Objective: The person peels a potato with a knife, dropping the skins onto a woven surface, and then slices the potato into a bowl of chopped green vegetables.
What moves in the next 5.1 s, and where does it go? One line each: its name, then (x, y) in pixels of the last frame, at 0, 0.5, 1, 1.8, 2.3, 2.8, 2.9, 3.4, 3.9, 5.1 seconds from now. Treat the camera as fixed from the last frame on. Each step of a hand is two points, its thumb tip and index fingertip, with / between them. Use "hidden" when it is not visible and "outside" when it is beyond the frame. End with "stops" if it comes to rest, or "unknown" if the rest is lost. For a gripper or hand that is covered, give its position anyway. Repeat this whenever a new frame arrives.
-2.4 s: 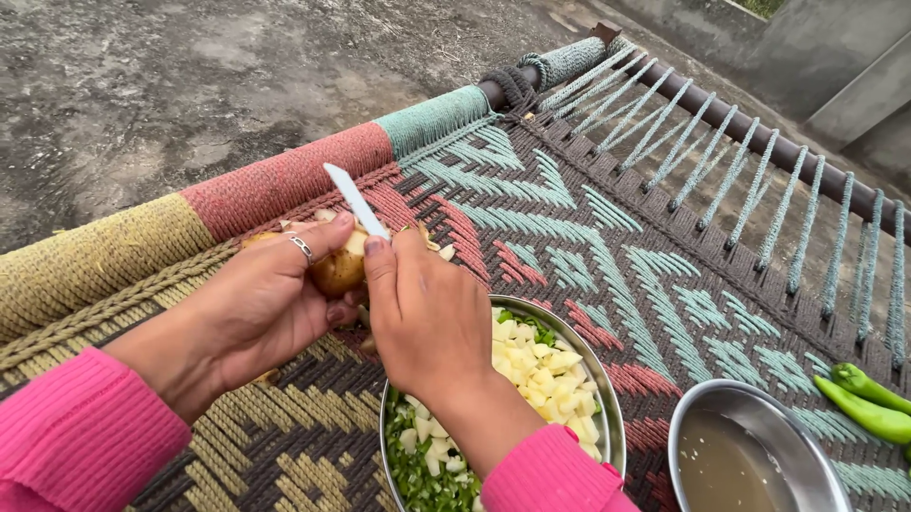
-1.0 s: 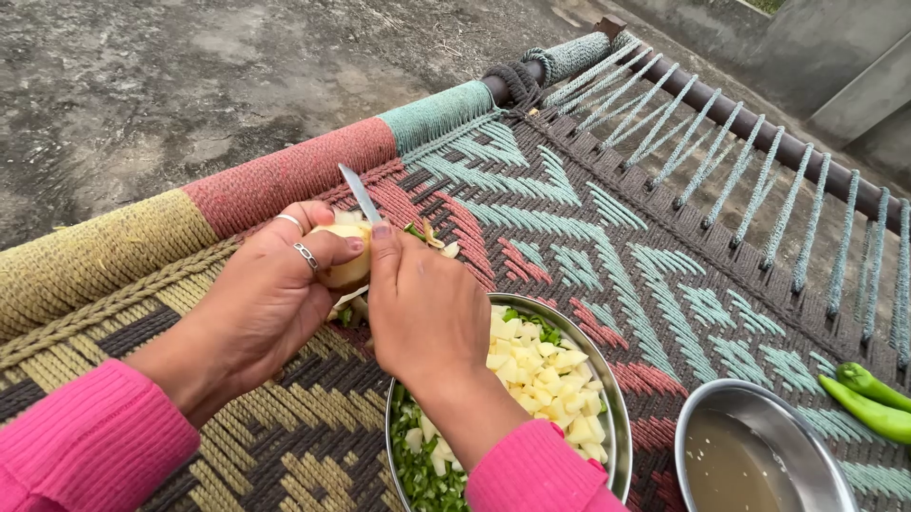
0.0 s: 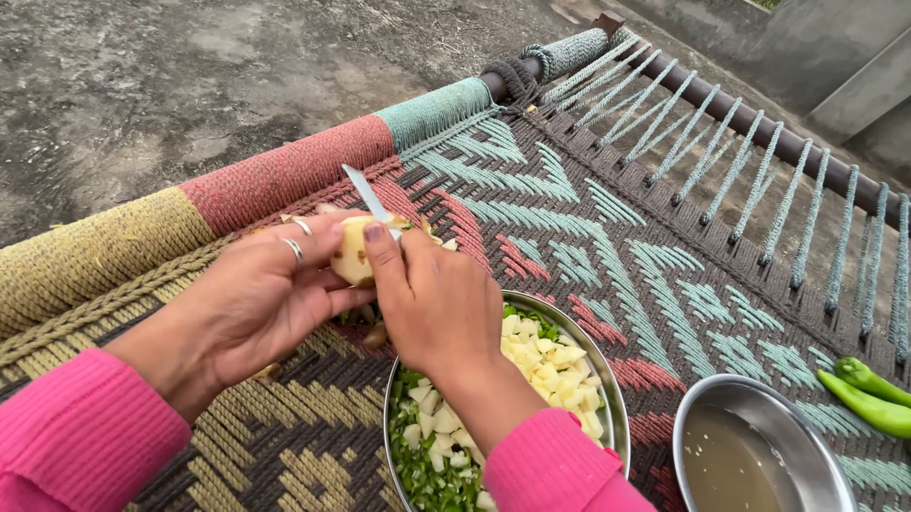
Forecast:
potato: (356, 252) (363, 258) (359, 256) (349, 262) (345, 255) (353, 253) (354, 253) (336, 277) (342, 260) (348, 259)
small paring knife: (373, 202) (373, 199) (362, 211) (370, 212) (364, 221) (355, 223) (351, 226) (344, 237) (354, 204) (360, 193)
left hand: (336, 218)/(373, 216) (350, 230)/(391, 212) (358, 251)/(379, 221) (344, 214)/(377, 230) (344, 235)/(384, 223) (356, 241)/(374, 225) (354, 240)/(372, 228) (355, 232)/(358, 234) (337, 226)/(374, 252) (349, 222)/(393, 207)
right hand: (375, 231)/(397, 268) (386, 225)/(396, 256) (388, 231)/(396, 260) (399, 228)/(396, 264) (346, 259)/(397, 266) (345, 261)/(370, 233) (345, 263)/(389, 278) (353, 262)/(389, 290) (380, 233)/(379, 278) (374, 236)/(396, 264)

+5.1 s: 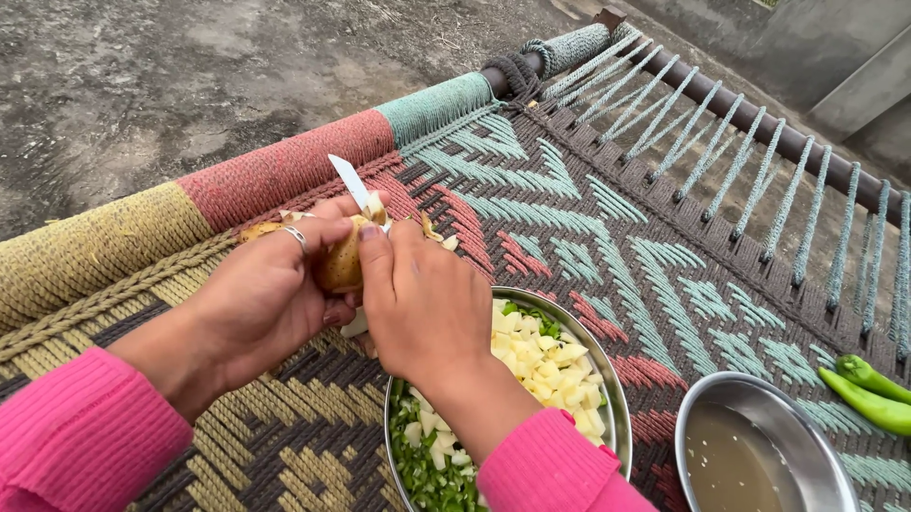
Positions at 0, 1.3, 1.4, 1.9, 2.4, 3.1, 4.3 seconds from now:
small paring knife: (356, 189) (335, 199) (350, 206) (363, 200) (350, 192) (311, 210) (347, 205)
left hand: (344, 219)/(390, 203) (346, 215)/(379, 216) (341, 208)/(371, 223) (328, 211)/(364, 231) (339, 206)/(378, 234) (334, 207)/(352, 217) (348, 216)/(363, 220)
right hand: (370, 232)/(392, 262) (365, 237)/(374, 273) (382, 227)/(379, 268) (364, 228)/(379, 265) (370, 217)/(373, 277) (351, 231)/(367, 279) (371, 235)/(389, 269)

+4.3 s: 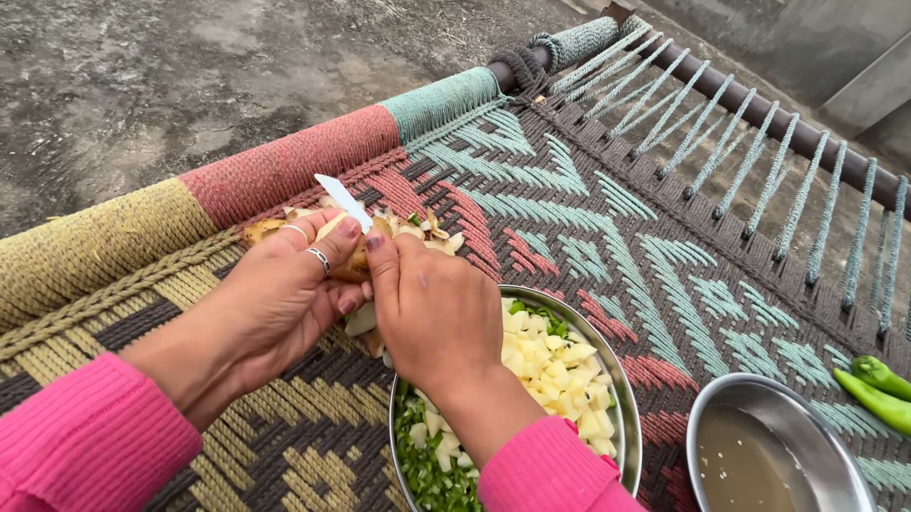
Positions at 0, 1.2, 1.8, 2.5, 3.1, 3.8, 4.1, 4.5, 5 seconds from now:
small paring knife: (350, 206) (342, 211) (374, 207) (367, 192) (373, 194) (337, 192) (359, 186) (356, 189) (383, 181)
left hand: (351, 217)/(366, 221) (355, 229)/(393, 250) (326, 213)/(365, 230) (339, 210)/(361, 210) (324, 211)/(338, 210) (323, 211)/(334, 210) (314, 198)/(347, 190) (322, 212)/(359, 206) (340, 213)/(369, 211)
right hand: (375, 237)/(393, 271) (373, 234)/(397, 264) (369, 236)/(393, 276) (363, 221)/(396, 252) (359, 220)/(396, 258) (356, 215)/(379, 262) (381, 211)/(374, 252) (368, 217)/(381, 258) (400, 211)/(392, 232)

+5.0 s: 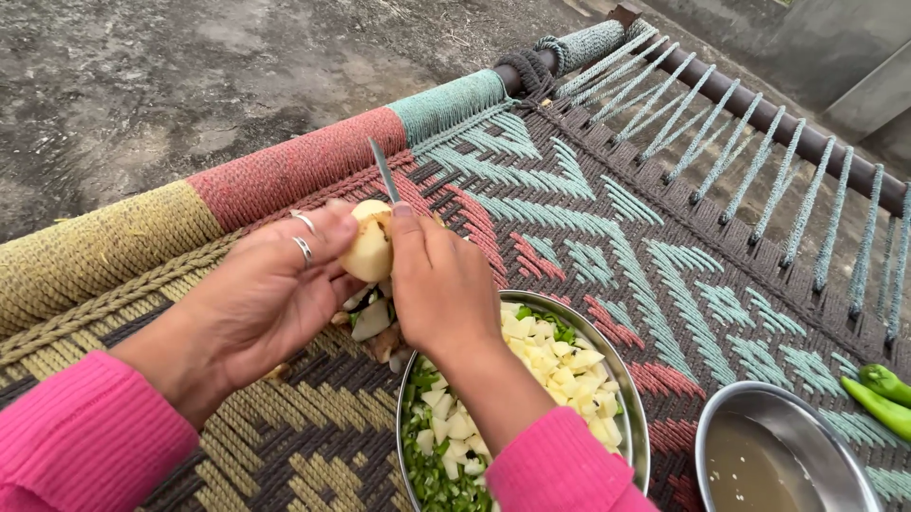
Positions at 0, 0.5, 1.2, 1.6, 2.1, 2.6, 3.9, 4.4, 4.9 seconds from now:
potato: (367, 242) (371, 258) (360, 252) (343, 247) (347, 245) (361, 241) (350, 241) (357, 251) (356, 251)
small paring knife: (389, 179) (382, 197) (361, 199) (347, 202) (364, 213) (363, 202) (368, 196) (356, 202) (367, 205)
left hand: (345, 211)/(374, 209) (367, 224)/(402, 234) (363, 218)/(390, 214) (355, 216)/(380, 207) (300, 172)/(372, 207) (343, 217)/(379, 207) (365, 243)/(378, 203) (361, 231)/(391, 216) (366, 228)/(397, 215)
right hand: (405, 210)/(397, 231) (400, 226)/(402, 259) (387, 230)/(399, 267) (371, 241)/(396, 277) (336, 262)/(393, 269) (338, 254)/(396, 269) (385, 231)/(403, 262) (358, 263)/(402, 267) (361, 259)/(408, 256)

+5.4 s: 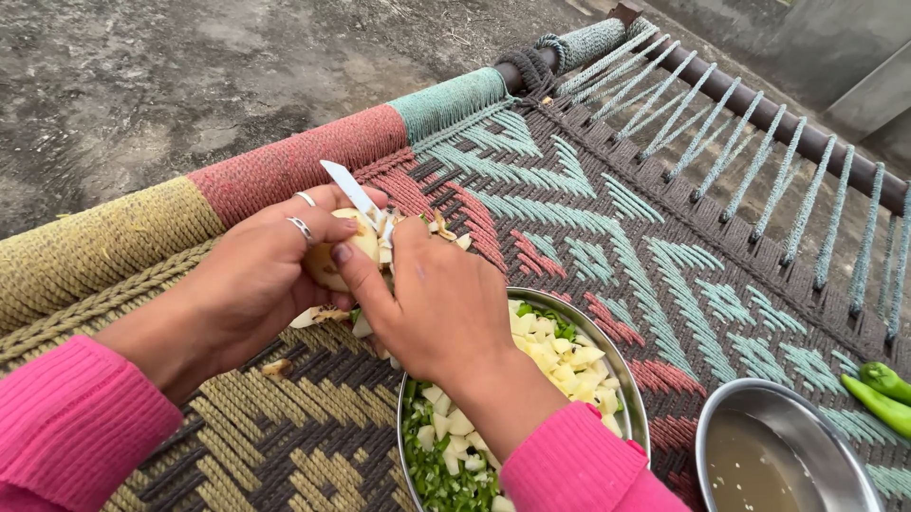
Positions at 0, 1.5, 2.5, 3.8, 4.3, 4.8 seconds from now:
potato: (343, 249) (338, 235) (334, 233) (335, 257) (359, 266) (430, 296)
small paring knife: (360, 199) (410, 210) (358, 185) (421, 211) (470, 269) (491, 319)
left hand: (346, 222)/(385, 208) (311, 195)/(344, 199) (316, 184)/(356, 197) (334, 216)/(361, 229) (381, 227)/(381, 248) (454, 258)/(457, 273)
right hand: (345, 249)/(401, 260) (387, 240)/(422, 269) (372, 217)/(373, 265) (399, 237)/(421, 271) (451, 306)/(437, 268) (460, 377)/(415, 278)

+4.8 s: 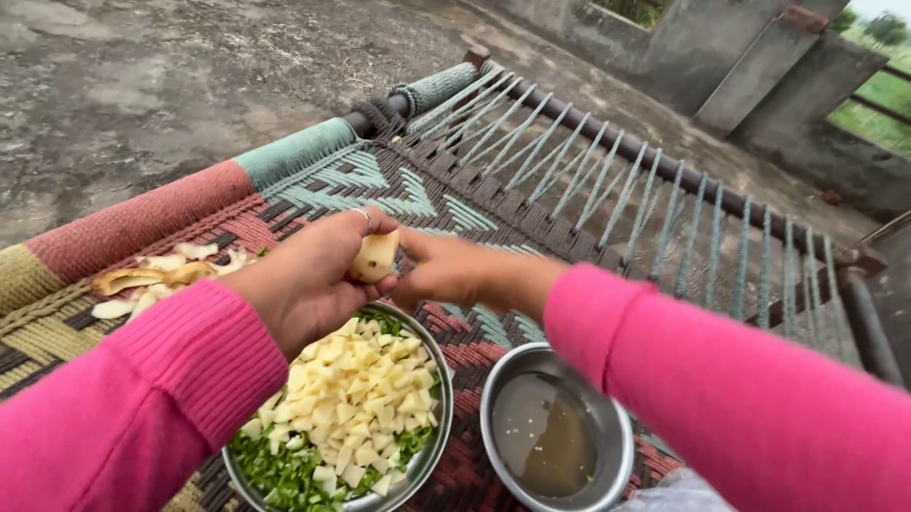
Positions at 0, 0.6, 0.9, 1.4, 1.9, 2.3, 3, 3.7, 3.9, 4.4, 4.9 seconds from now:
potato: (374, 255) (433, 319) (441, 320) (442, 314) (444, 313) (422, 329) (430, 303) (404, 319) (415, 318) (412, 331) (412, 339)
small paring knife: (424, 269) (445, 318) (457, 347) (462, 347) (467, 347) (479, 348) (442, 287) hidden hidden hidden hidden
left hand: (389, 222)/(396, 236) (441, 286)/(457, 300) (447, 286)/(464, 299) (435, 281)/(456, 286) (438, 275)/(424, 287) (430, 309)/(421, 308) (424, 301)/(430, 296) (413, 301)/(413, 305) (425, 300)/(431, 283) (433, 316)/(435, 307) (426, 293)/(439, 303)
right hand: (402, 316)/(367, 246) (410, 350)/(462, 344) (429, 349)/(472, 365) (435, 342)/(466, 378) (448, 374)/(497, 386) (477, 382)/(523, 382) (436, 329)/(478, 347) (421, 324)/(445, 370) (437, 312)/(451, 371) (448, 309)/(484, 356) (471, 275)/(461, 328)

